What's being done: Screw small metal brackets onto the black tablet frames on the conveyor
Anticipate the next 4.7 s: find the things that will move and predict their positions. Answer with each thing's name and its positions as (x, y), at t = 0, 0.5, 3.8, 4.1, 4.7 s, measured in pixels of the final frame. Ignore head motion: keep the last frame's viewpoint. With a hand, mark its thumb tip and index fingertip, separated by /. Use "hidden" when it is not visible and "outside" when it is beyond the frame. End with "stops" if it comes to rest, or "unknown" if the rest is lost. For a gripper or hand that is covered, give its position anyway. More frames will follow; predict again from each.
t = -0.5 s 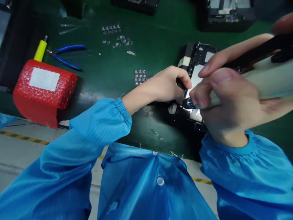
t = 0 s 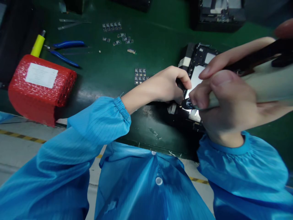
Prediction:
black tablet frame: (204, 87) hidden outside stops
black tablet frame: (220, 11) (220, 11) (220, 11) outside outside

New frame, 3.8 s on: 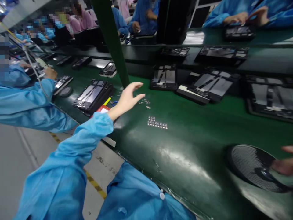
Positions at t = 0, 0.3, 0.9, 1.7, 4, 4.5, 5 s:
black tablet frame: (165, 76) (165, 75) (196, 98) (200, 144) (200, 144) (196, 142) (195, 142)
left hand: (142, 94)/(139, 84) (161, 88)/(157, 80) (177, 111)/(174, 104) (155, 122)/(148, 112) (176, 150)/(180, 151) (176, 151)/(174, 139) (177, 151)/(175, 139)

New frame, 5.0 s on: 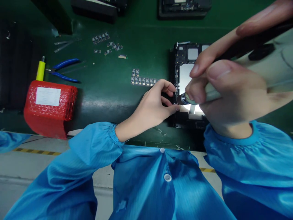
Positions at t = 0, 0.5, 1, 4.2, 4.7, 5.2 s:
black tablet frame: (197, 86) (194, 88) (222, 84) (230, 85) outside outside
left hand: (177, 107)/(173, 94) (176, 106)/(172, 90) (179, 106)/(168, 90) (192, 124)/(195, 105) (155, 16)/outside unknown

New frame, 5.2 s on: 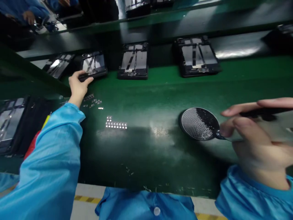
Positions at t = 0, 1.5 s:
pale electric screwdriver: (268, 127) (290, 117)
right hand: (224, 121)/(262, 102) (235, 118)/(249, 101)

